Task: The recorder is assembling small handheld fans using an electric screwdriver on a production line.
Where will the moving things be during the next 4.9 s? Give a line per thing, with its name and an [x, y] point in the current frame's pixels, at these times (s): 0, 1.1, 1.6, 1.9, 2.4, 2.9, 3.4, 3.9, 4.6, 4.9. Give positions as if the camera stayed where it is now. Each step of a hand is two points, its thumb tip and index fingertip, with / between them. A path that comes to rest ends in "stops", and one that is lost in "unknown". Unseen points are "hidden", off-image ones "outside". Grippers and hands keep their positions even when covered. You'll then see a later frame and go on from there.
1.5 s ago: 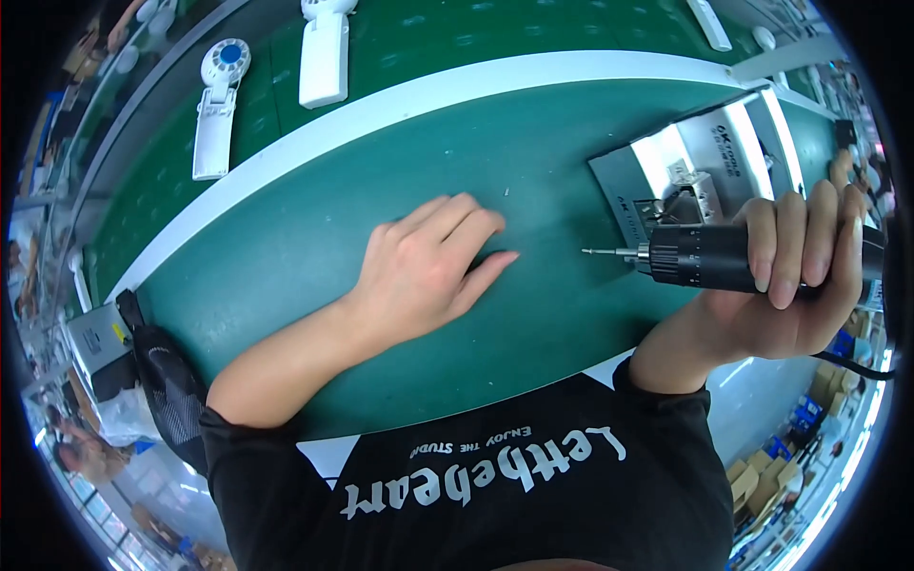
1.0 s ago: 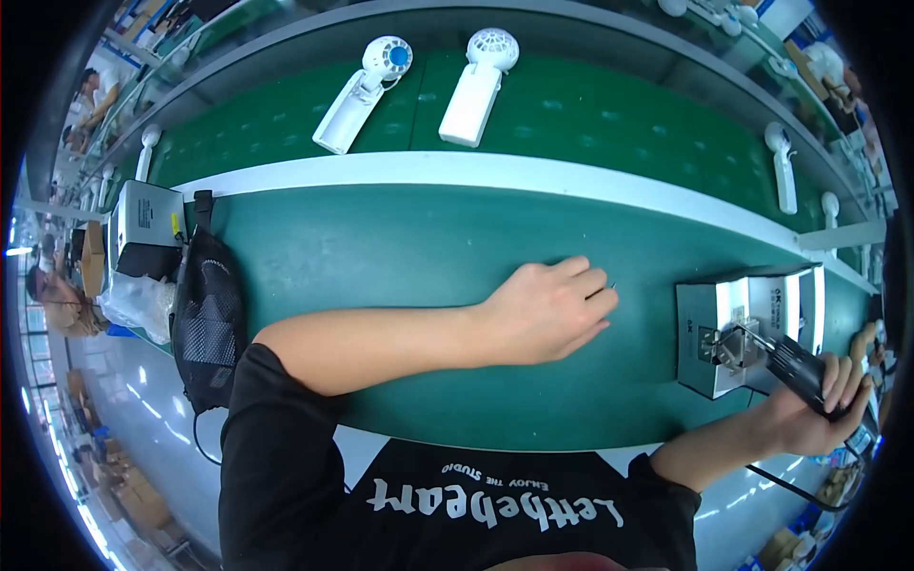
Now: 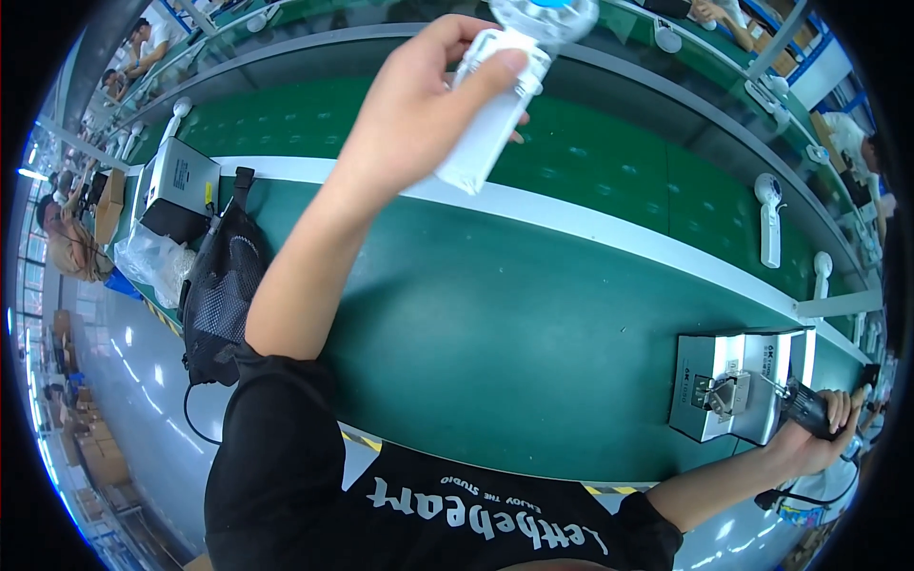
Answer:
black electric screwdriver: [811, 410] [811, 415] [810, 409] [798, 437] [697, 445] [676, 439] [647, 438] [776, 430] [708, 438] [693, 430]
white handheld fan: [503, 79] [230, 117] stops
white handheld fan: [768, 217] [768, 217] [721, 174] [697, 260] [620, 355] [627, 359] [618, 361] stops
left hand: [516, 60]/[507, 47] [572, 140]/[553, 97] [716, 190]/[686, 152] [676, 238]/[667, 240] [630, 375]/[630, 360] [622, 385]/[610, 371] [621, 387]/[618, 363] [617, 388]/[618, 374] [621, 384]/[624, 365] [618, 385]/[625, 363]
right hand: [852, 411]/[852, 410] [856, 414]/[855, 409] [857, 405]/[853, 406] [848, 453]/[842, 454] [762, 499]/[750, 494] [743, 486]/[730, 483] [677, 513]/[692, 487] [838, 426]/[821, 426] [791, 480]/[784, 471] [770, 462]/[762, 459]

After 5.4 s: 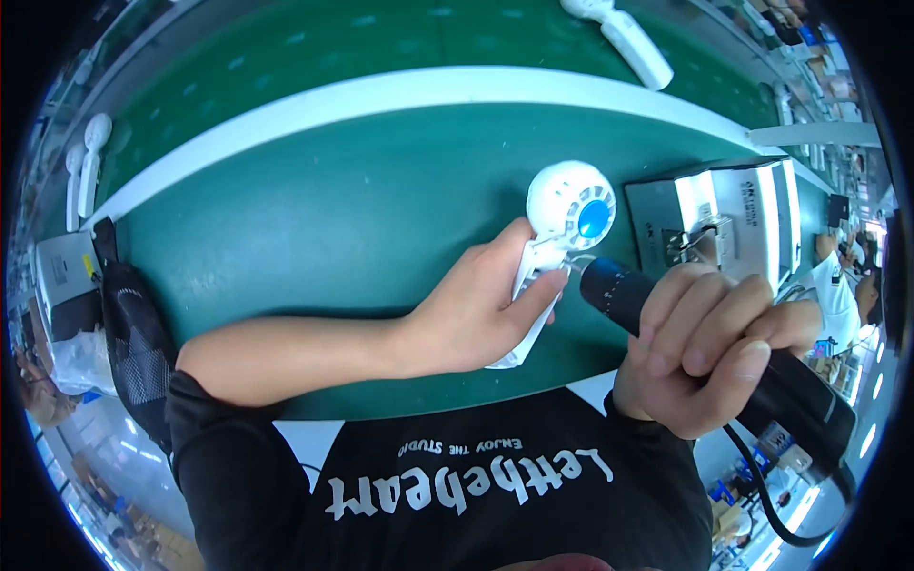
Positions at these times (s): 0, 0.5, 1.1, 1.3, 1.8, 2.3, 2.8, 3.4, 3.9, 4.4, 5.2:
black electric screwdriver: [707, 350] [744, 329] [745, 290] [817, 346] [831, 383] [823, 331] [819, 254] [829, 302] [813, 336] [791, 331] [789, 303]
white handheld fan: [551, 254] outside hidden hidden hidden hidden hidden hidden hidden hidden hidden
white handheld fan: hidden hidden hidden hidden [799, 118] [799, 118] [799, 118] [799, 118] [799, 118] [799, 118] [701, 23]
left hand: [565, 279]/[560, 255] [364, 10]/outside [409, 46]/[409, 10] [436, 91]/[436, 74] [452, 96]/[454, 88] [466, 100]/[468, 91] [465, 100]/[463, 92] [476, 108]/[471, 99] [451, 87]/[447, 76] [665, 56]/[625, 34] [666, 29]/[640, 6]
right hand: [763, 377]/[757, 359] [833, 404]/[821, 397] [829, 306]/[816, 310] [862, 407]/[856, 401] [862, 411]/[857, 399] [856, 328]/[855, 329] [842, 215]/[841, 227] [851, 288]/[848, 281] [831, 416]/[850, 369] [801, 440]/[837, 366] [823, 384]/[829, 323]

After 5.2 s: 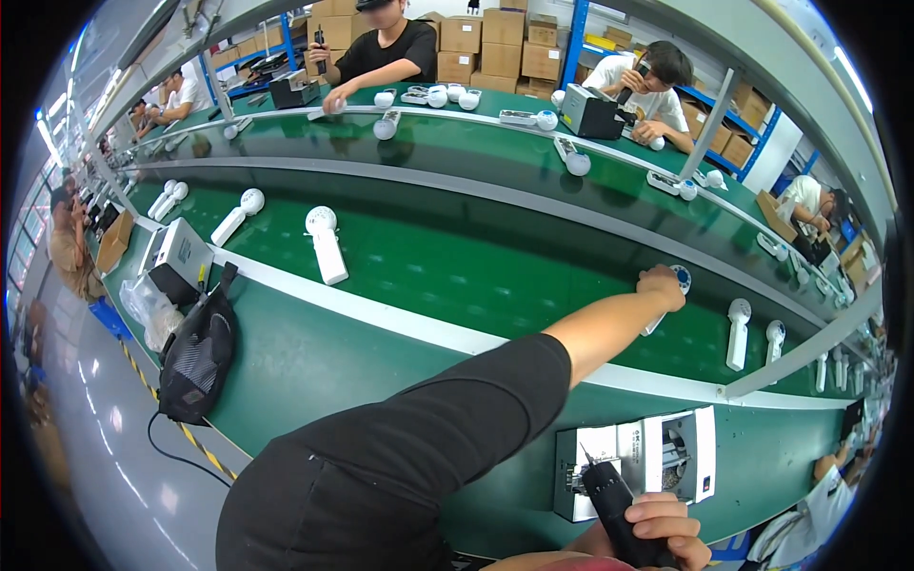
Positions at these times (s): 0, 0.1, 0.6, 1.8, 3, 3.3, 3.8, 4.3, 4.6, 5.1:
black electric screwdriver: [621, 514] [621, 519] [668, 520] [627, 525] [442, 479] [441, 505] [536, 536] [645, 504] [624, 500] [517, 487]
white handheld fan: [668, 295] [658, 290] [412, 317] [461, 416] [466, 417] [451, 424] [472, 432] [475, 439] [474, 429] [470, 418]
left hand: [675, 296]/[659, 275] [670, 291]/[658, 273] [492, 297]/[502, 308] [474, 425]/[479, 430] [473, 449]/[463, 432] [472, 457]/[467, 439] [473, 454]/[477, 443] [475, 457]/[481, 444] [478, 445]/[482, 438] [476, 437]/[483, 432]
right hand: outside/[685, 535] outside/[684, 534] [740, 534]/[731, 507] [708, 546]/[691, 537] [415, 531]/[455, 512] [429, 524]/[467, 512] outside [706, 492]/[684, 488] [710, 496]/[693, 490] [551, 538]/[555, 511]

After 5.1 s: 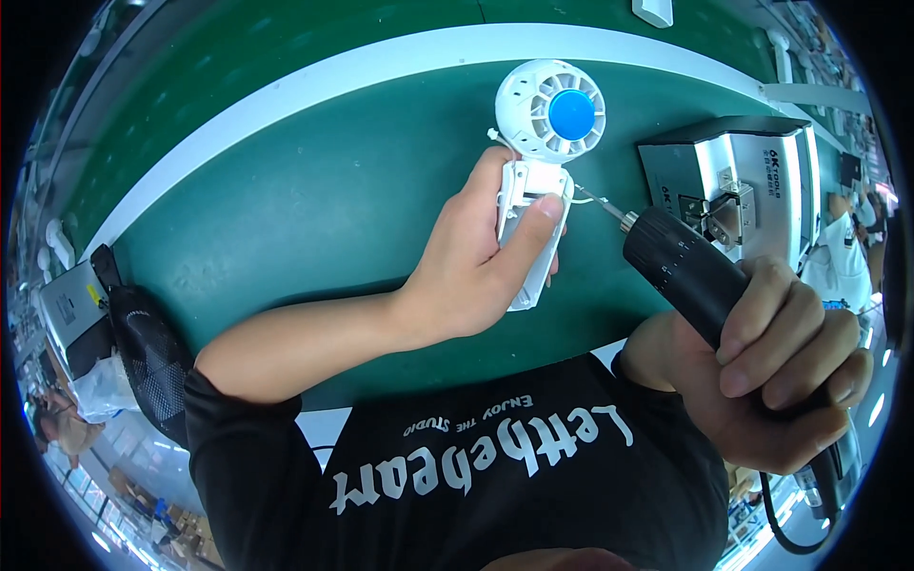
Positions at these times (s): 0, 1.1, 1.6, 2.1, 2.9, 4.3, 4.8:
black electric screwdriver: [728, 321] [757, 405] [802, 327] [800, 336] [822, 327] [742, 304] [711, 337]
white handheld fan: [540, 178] [415, 46] [119, 47] [97, 148] stops
white handheld fan: [653, 9] [653, 9] [653, 9] outside [550, 168] [596, 188] [584, 195]
left hand: [559, 205]/[550, 186] [437, 72]/[425, 58] [206, 6]/[161, 5] outside [558, 175]/[555, 159] [610, 216]/[596, 201] [593, 227]/[581, 197]
right hand: [826, 445]/[832, 399] [793, 517]/[810, 471] [848, 368]/[847, 346] [846, 353]/[843, 342] unknown

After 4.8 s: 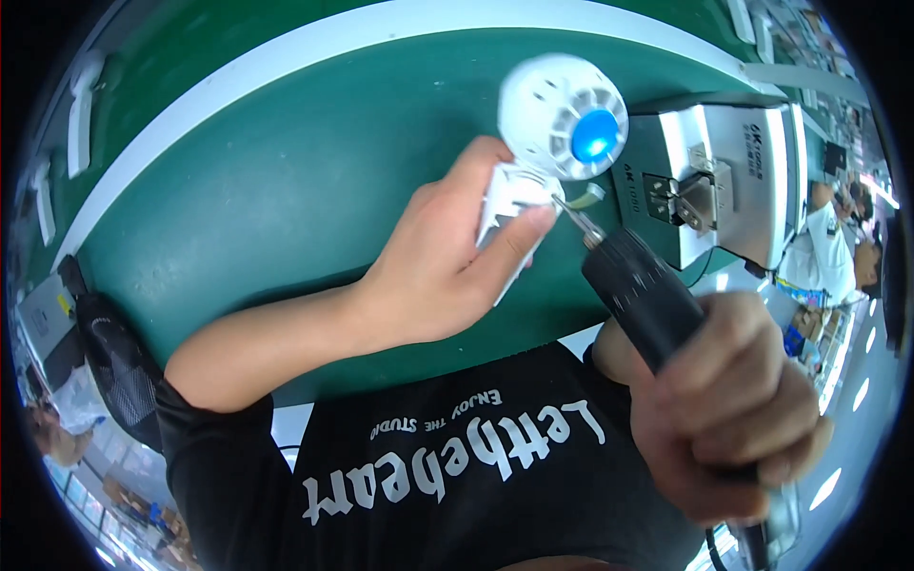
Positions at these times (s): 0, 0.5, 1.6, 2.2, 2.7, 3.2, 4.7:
black electric screwdriver: [678, 350] [800, 271] [689, 411] [816, 366] [826, 304] [803, 324] [687, 313]
white handheld fan: [536, 178] [514, 159] [529, 183] outside [43, 203] stops
white handheld fan: [797, 20] [797, 20] [797, 20] [797, 20] [797, 20] outside [527, 160]
left hand: [545, 214]/[533, 181] [532, 186]/[520, 163] [529, 224]/[509, 188] [175, 13]/[146, 6] outside outside [534, 196]/[529, 174]
right hand: [761, 526]/[755, 485] [886, 329]/[857, 324] [737, 526]/[744, 439] [855, 423]/[856, 399] [876, 315]/[858, 307] [824, 312]/[811, 287] [821, 472]/[794, 427]

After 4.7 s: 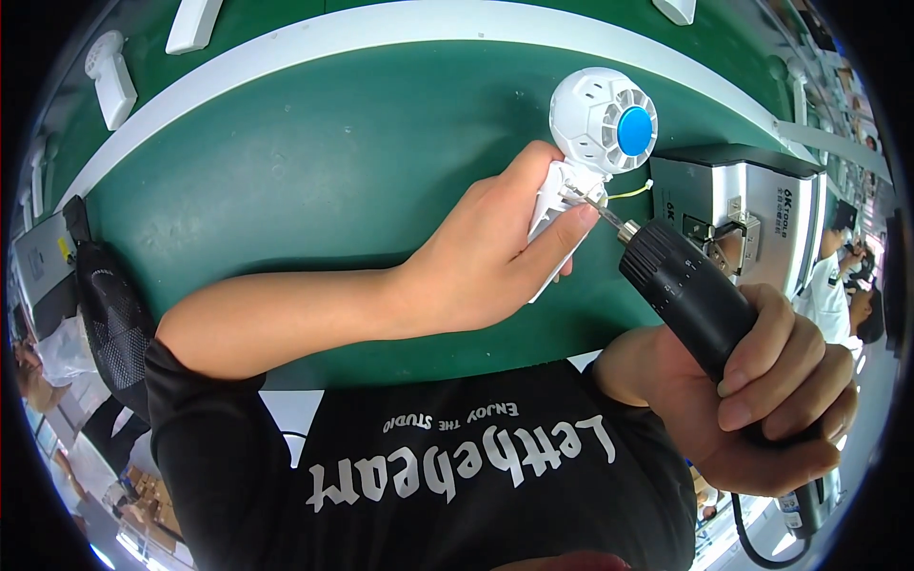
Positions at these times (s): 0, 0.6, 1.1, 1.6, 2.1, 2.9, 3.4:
black electric screwdriver: [721, 343] [712, 313] [784, 319] [818, 335] [751, 368] [732, 331] [768, 320]
white handheld fan: [580, 178] [651, 191] [574, 166] [592, 192] [576, 172] [610, 183] outside
left hand: [589, 215]/[583, 193] [616, 243]/[594, 202] [583, 198]/[563, 170] [592, 217]/[576, 195] [588, 213]/[576, 194] [602, 230]/[591, 196] outside
right hand: [817, 482]/[798, 444] [775, 379]/[784, 378] [835, 374]/[850, 356] [878, 352]/[861, 347] [823, 486]/[811, 468] [780, 358]/[764, 345] [822, 442]/[826, 410]

